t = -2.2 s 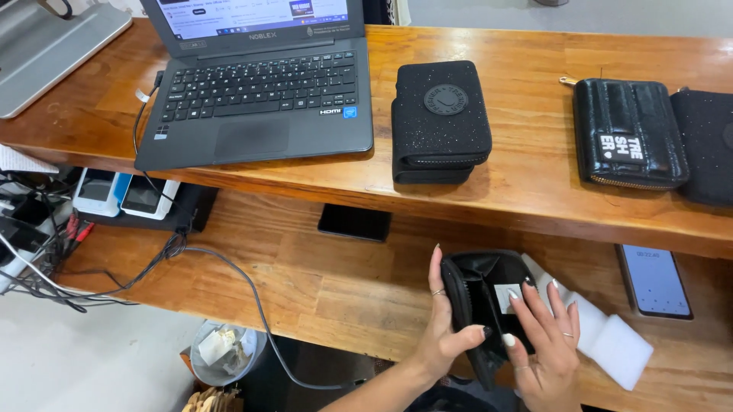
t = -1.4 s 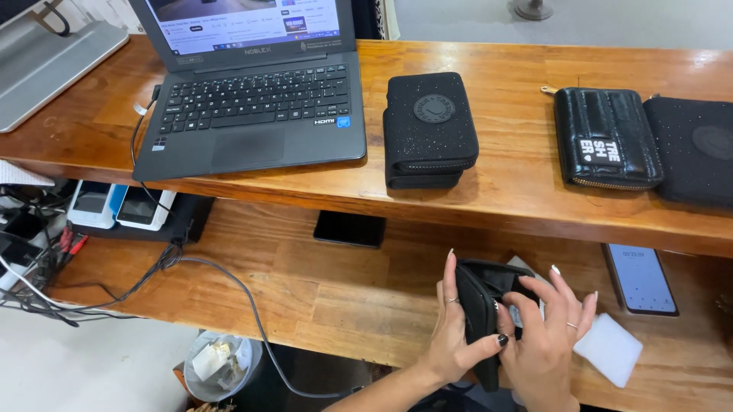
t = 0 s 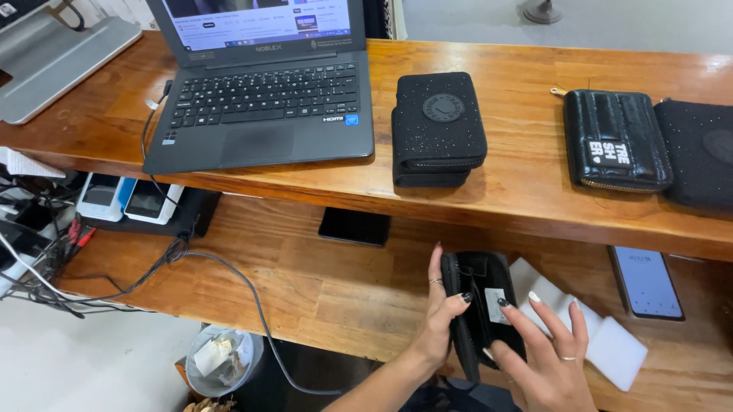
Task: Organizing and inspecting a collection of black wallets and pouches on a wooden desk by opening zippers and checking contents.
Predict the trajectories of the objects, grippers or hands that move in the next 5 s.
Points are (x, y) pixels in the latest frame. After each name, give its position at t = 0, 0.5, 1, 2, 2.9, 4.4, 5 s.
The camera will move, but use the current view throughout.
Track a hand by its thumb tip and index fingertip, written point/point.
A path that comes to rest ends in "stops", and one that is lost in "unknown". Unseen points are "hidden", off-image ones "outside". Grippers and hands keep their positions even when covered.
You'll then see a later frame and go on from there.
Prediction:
black speckled zip wallet: (481, 309) (488, 309) (491, 314) (508, 332) (496, 324) (511, 351) (481, 326)
left hand: (463, 296)/(439, 245) (482, 323)/(440, 245) (468, 312)/(446, 244) (494, 317)/(467, 257) (484, 312)/(459, 254) (483, 352)/(499, 269) (468, 314)/(465, 249)
right hand: (497, 348)/(498, 351) (500, 349)/(491, 324) (485, 361)/(489, 332) (520, 340)/(528, 345) (503, 359)/(514, 353) (504, 361)/(522, 318) outside/(589, 310)

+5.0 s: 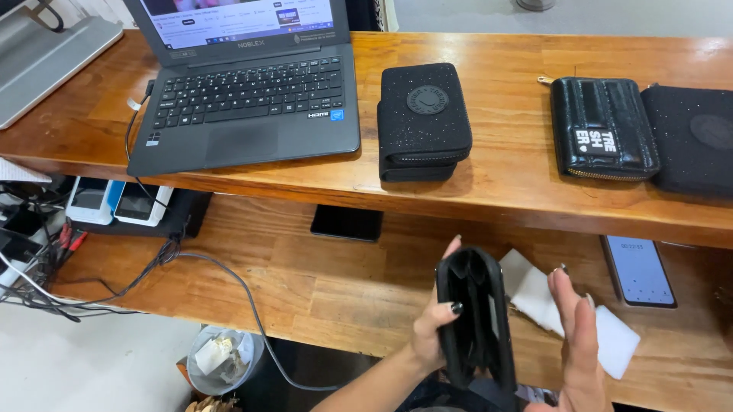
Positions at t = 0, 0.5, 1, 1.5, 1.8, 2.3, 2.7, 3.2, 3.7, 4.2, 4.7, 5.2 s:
black speckled zip wallet: (474, 320) (487, 294) (448, 276) (490, 327) (497, 365) (485, 329) (606, 197) (506, 122) stops
glossy black wallet with white lettering: (604, 128) (604, 128) (604, 128) (604, 128) (604, 128) (604, 128) (604, 128) (588, 130) (611, 184) (498, 290) (459, 338) (454, 332)
left hand: (461, 309)/(458, 244) (482, 306)/(467, 265) (437, 273)/(448, 264) (482, 334)/(485, 311) (491, 378)/(496, 352) (489, 332)/(476, 285) (497, 340)/(485, 267) (509, 368)/(509, 323) (510, 338)/(513, 304) (495, 292)/(493, 270) (473, 344)/(456, 326) (466, 333)/(461, 316)
right hand: outside/(579, 303) (513, 326)/(541, 280) (477, 341)/(477, 330) (543, 325)/(545, 316) (537, 334)/(531, 319) (574, 297)/(564, 255) (590, 230)/(667, 187) (565, 133)/(617, 88) (617, 253)/(615, 190) (503, 346)/(489, 338) (506, 305)/(494, 296) (506, 298)/(497, 291)

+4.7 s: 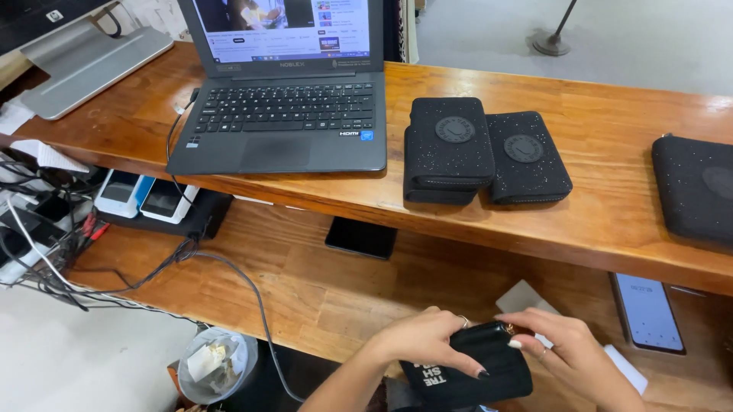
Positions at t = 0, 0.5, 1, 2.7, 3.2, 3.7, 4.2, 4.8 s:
glossy black wallet with white lettering: (470, 366) (464, 361) (452, 326) (627, 154) (607, 165) stops
black speckled zip wallet: (699, 190) (699, 190) (699, 190) (699, 190) (723, 168) outside (474, 343) (425, 323)
left hand: (482, 374)/(463, 355) (474, 362)/(468, 345) (452, 306)/(456, 298) (467, 319)/(474, 316) (501, 347)/(508, 343) (521, 366)/(519, 312) (475, 357)/(484, 329) (430, 312)/(442, 304)
right hand: (515, 338)/(502, 327) (515, 330)/(506, 323) (533, 330)/(521, 328) (673, 160)/(706, 133) (653, 210)/(704, 179) (663, 370)/outside (521, 366)/(546, 308) (492, 318)/(494, 316)

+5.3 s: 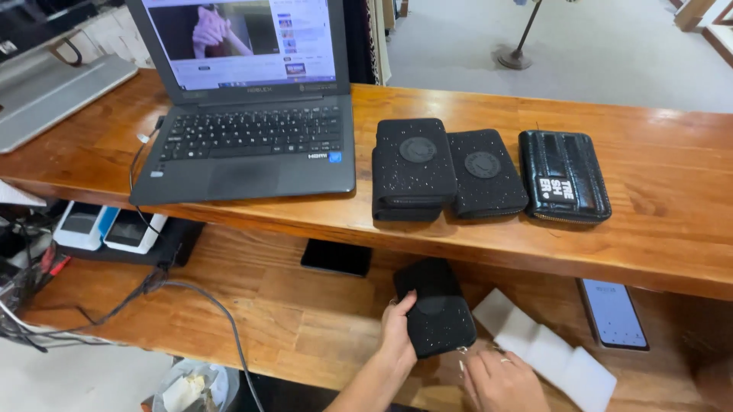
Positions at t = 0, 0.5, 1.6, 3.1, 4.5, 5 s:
black speckled zip wallet: (434, 307) (472, 337) (462, 337) (452, 316) (455, 325) (458, 315)
white foam square: (549, 353) (549, 353) (538, 347) (457, 313) hidden hidden
left hand: (417, 290)/(419, 293) (443, 315)/(442, 300) (452, 326)/(411, 286) (447, 312)/(417, 273) (450, 313)/(415, 278) (450, 319)/(442, 297)
right hand: (460, 363)/(471, 371) (494, 386)/(493, 337) (533, 367)/(545, 318) (462, 359)/(453, 329) (447, 370)/(460, 319) (477, 381)/(536, 307)

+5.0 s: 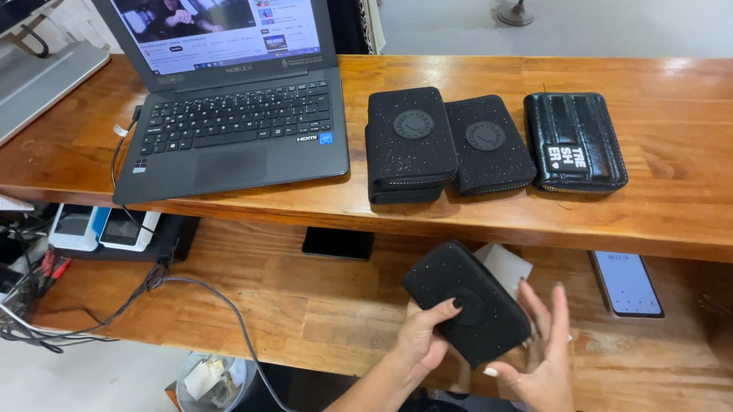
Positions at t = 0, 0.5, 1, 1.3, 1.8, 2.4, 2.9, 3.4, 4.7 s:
black speckled zip wallet: (467, 302) (453, 303) (487, 340) (502, 372) (482, 334) (670, 134) (662, 139) stops
black speckled zip wallet: (411, 136) (411, 136) (411, 136) (411, 136) (411, 136) (412, 137) (414, 125) (510, 316) (472, 330)
left hand: (459, 305)/(449, 282) (438, 292)/(439, 281) (466, 329)/(478, 321) (496, 391)/(507, 353) (491, 333)/(471, 285) (453, 186)/(391, 119) (458, 186)/(392, 91) outside/(485, 328) (457, 309)/(468, 309)
right hand: (489, 368)/(549, 288) (479, 366)/(489, 352) (559, 351)/(562, 332) (535, 318)/(530, 310) (551, 332)/(536, 262) (690, 136)/(702, 127) (620, 236)/(639, 220) (559, 311)/(541, 272) (521, 314)/(523, 304)

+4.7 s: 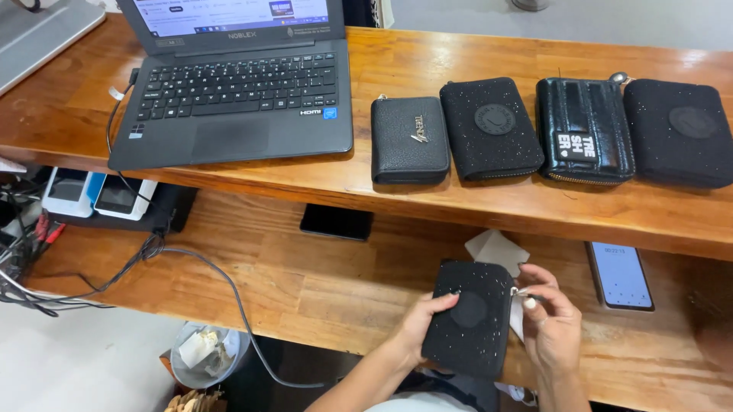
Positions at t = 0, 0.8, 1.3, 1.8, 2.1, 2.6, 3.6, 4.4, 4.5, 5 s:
black speckled zip wallet: (470, 317) (467, 307) (456, 313) (447, 311) (453, 311) (468, 306) (464, 300) (448, 289) (446, 288) (458, 298)
white foam square: (517, 318) (517, 318) (517, 318) (528, 315) (558, 332) (479, 309) hidden hidden hidden hidden
left hand: (456, 296)/(467, 297) (454, 289)/(442, 270) (436, 302)/(431, 261) (444, 299)/(410, 256) (447, 298)/(417, 254) (459, 314)/(423, 251) (443, 285)/(437, 263) (429, 274)/(440, 272) (429, 276)/(440, 273) (441, 289)/(449, 281)
right hand: (520, 304)/(523, 294) (494, 345)/(499, 301) (460, 366)/(466, 309) (519, 327)/(561, 299) (560, 327)/(550, 305) (476, 316)/(497, 289) (456, 345)/(471, 298) (474, 348)/(484, 325) (476, 347)/(487, 332) (488, 358)/(499, 352)

